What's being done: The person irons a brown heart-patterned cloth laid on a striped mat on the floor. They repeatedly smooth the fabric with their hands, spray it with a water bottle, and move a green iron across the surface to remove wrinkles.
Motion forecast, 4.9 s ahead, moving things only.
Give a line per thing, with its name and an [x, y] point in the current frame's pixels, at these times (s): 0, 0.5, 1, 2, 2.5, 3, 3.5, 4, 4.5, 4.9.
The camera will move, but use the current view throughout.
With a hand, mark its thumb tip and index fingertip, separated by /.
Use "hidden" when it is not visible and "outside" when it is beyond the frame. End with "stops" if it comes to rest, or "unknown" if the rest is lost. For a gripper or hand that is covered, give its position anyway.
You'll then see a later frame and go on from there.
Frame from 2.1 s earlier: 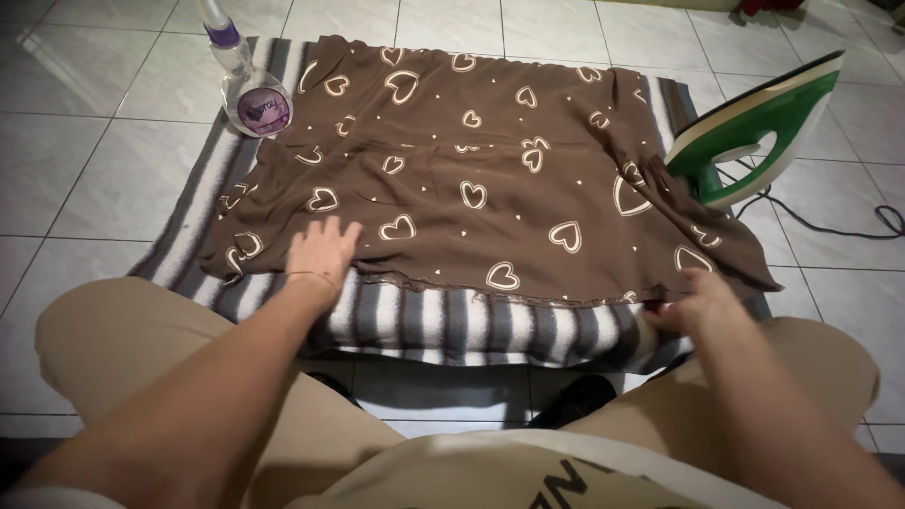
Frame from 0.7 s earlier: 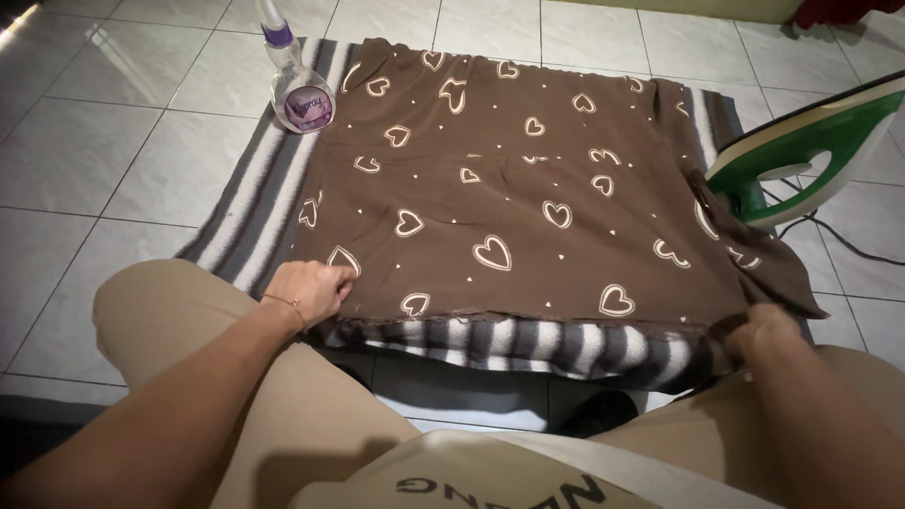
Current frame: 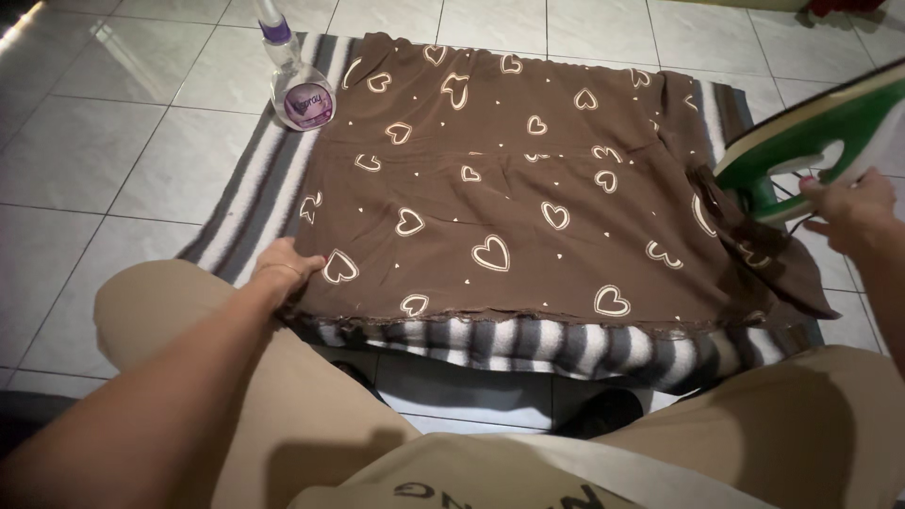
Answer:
green and white iron: [809, 148] [806, 97] [581, 246] [503, 196] [556, 212] [453, 253] [425, 198] [536, 196] [548, 235] [422, 254]
left hand: [326, 259]/[303, 251] [307, 256]/[287, 267] [288, 291]/[280, 300] [277, 244]/[263, 255] [277, 240]/[267, 255] [277, 242]/[269, 254] [286, 260]/[265, 256] [279, 263]/[265, 260] [274, 262]/[261, 253] [272, 264]/[261, 271]
right hand: [809, 182]/[831, 179] [824, 64]/[845, 55] [572, 209]/[579, 187] [482, 170]/[481, 142] [530, 173]/[539, 156] [424, 229]/[428, 203] [390, 168]/[403, 144] [510, 163]/[522, 139] [532, 203]/[555, 180] [400, 238]/[395, 208]

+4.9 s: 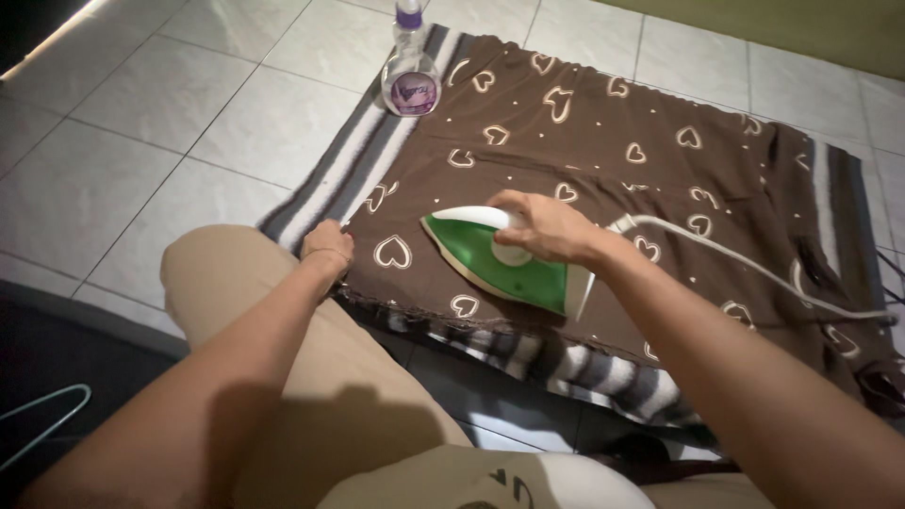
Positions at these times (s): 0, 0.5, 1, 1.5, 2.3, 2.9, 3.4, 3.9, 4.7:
green and white iron: [509, 259] [466, 196] [469, 210] [452, 234] [524, 213] [482, 254] [456, 242] [456, 246] [509, 210]
left hand: [351, 234]/[339, 238] [348, 239]/[335, 246] [351, 240]/[333, 252] [348, 238]/[329, 245] [342, 236]/[328, 244] [334, 238]/[313, 229] [337, 238]/[306, 226] [347, 235]/[337, 220] [390, 268]/[377, 223]
right hand: [494, 239]/[492, 207] [448, 168]/[445, 135] [445, 179]/[446, 151] [432, 212]/[423, 174] [517, 190]/[507, 143] [496, 240]/[477, 213] [466, 224]/[460, 212] [476, 225]/[462, 215] [519, 187]/[518, 175]

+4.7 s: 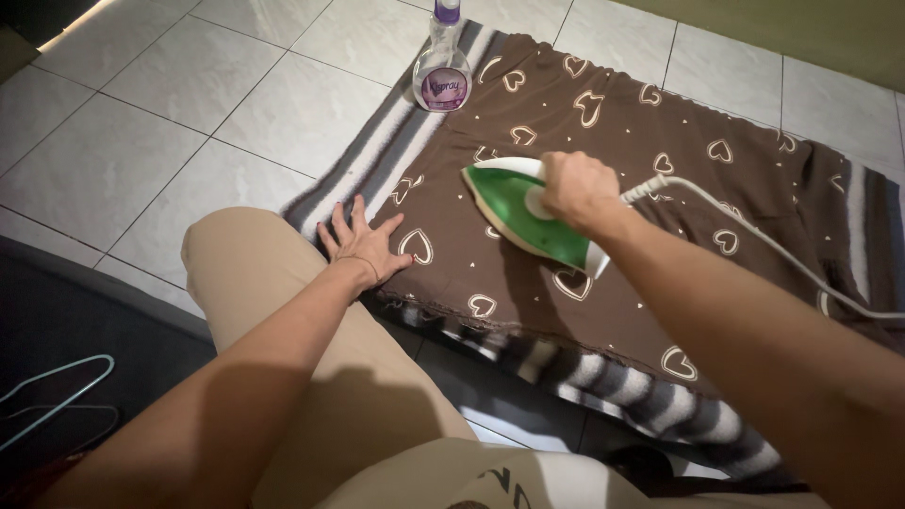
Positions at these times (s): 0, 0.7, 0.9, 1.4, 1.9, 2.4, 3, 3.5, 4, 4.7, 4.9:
green and white iron: [537, 212] [667, 241] [697, 264] [645, 244] [532, 198] [554, 213] [712, 310] [678, 314] [688, 283] [719, 319] [706, 325]
left hand: [412, 263]/[400, 217] [406, 255]/[394, 213] [396, 245]/[388, 211] [362, 232]/[343, 219] [360, 222]/[346, 224] [362, 228]/[350, 227] [372, 222]/[358, 213] [398, 204]/[403, 194] [433, 163]/[430, 161] [432, 196]/[410, 175] [411, 210]/[397, 212]
right hand: [550, 190]/[549, 178] [674, 221]/[696, 210] [703, 245]/[729, 233] [637, 196]/[668, 194] [510, 156]/[532, 139] [532, 167]/[559, 157] [704, 258]/[725, 278] [669, 267]/[689, 282] [687, 234]/[716, 237] [722, 267]/[740, 291] [706, 270]/[719, 304]

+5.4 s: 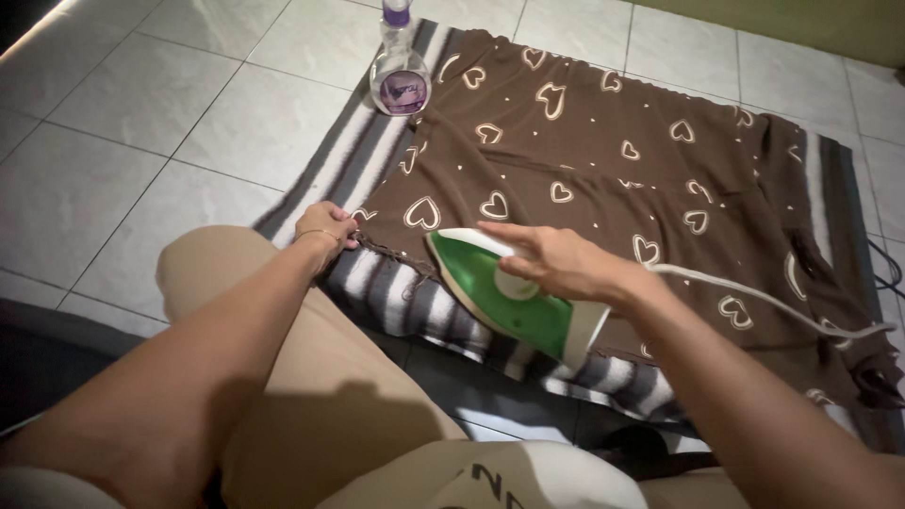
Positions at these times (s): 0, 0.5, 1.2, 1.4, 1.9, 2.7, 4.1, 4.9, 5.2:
green and white iron: [515, 293] [440, 232] [427, 233] [446, 238] [525, 273] [543, 285] [517, 231] [504, 270] [445, 259]
left hand: [353, 224]/[348, 223] [336, 232]/[340, 236] [321, 217]/[317, 206] [344, 231]/[330, 221] [356, 233]/[342, 226] [286, 215]/[295, 221] [330, 228]/[325, 213] [325, 235]/[307, 215] [321, 231]/[303, 215]
right hand: [497, 266]/[485, 223] [418, 199]/[405, 165] [408, 201]/[396, 162] [425, 202]/[420, 161] [509, 248]/[502, 192] [530, 275]/[514, 227] [516, 203]/[529, 193] [507, 258]/[501, 244] [449, 240]/[441, 225]

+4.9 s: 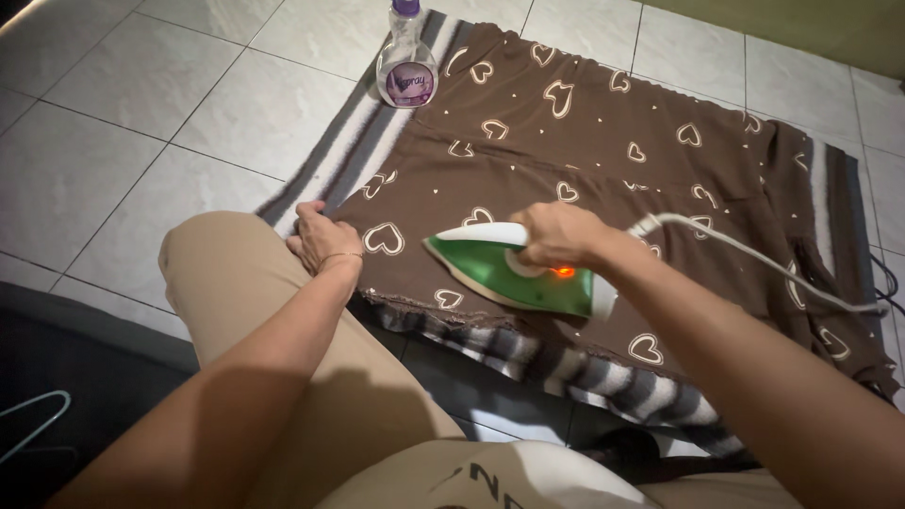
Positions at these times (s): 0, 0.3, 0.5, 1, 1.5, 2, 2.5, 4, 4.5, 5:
green and white iron: [520, 269] [462, 255] [452, 248] [557, 241] [679, 301] [655, 311] [653, 259] [640, 297] [881, 252] outside
left hand: [339, 227]/[321, 206] [335, 223]/[317, 207] [337, 222]/[320, 206] [427, 260]/[414, 216] [440, 279]/[403, 216] [447, 294]/[400, 216] [445, 300]/[400, 218] [368, 219]/[356, 214] [283, 127]/[296, 123] [297, 139]/[263, 128]
right hand: [525, 257]/[518, 242] [468, 236]/[459, 221] [457, 227]/[451, 215] [558, 217]/[566, 207] [677, 278]/[685, 267] [658, 293]/[641, 284] [657, 237]/[666, 222] [628, 273]/[644, 264] [895, 237]/[886, 253] outside

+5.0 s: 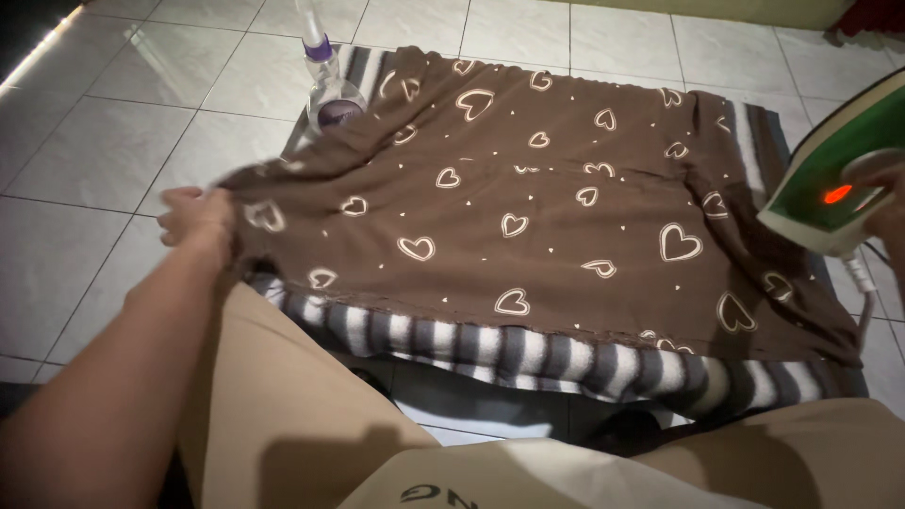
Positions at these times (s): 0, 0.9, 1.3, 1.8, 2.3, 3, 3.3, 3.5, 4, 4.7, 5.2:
brown heart-patterned cloth: [516, 201] [535, 208] [535, 210] [524, 208] [527, 208] [522, 207] [519, 201] [525, 201] [524, 203] [528, 241] [530, 260]
left hand: [225, 195]/[189, 191] [467, 331]/[489, 287] [450, 309]/[465, 273] [300, 249]/[253, 211] [386, 290]/[355, 236] [411, 314]/[416, 276] [415, 295]/[416, 267] [406, 304]/[413, 262] [404, 267]/[400, 249] [386, 317]/[384, 315] [413, 419]/[405, 418]
right hand: [835, 229]/[826, 228] [871, 198]/[864, 184] [814, 222]/[838, 215] [804, 279]/[837, 272] [775, 289]/[790, 287] [713, 284]/[729, 285] [739, 300]/[754, 311] [785, 303]/[790, 311] [756, 275]/[760, 293] [805, 372]/[823, 388] [806, 398]/[824, 394]

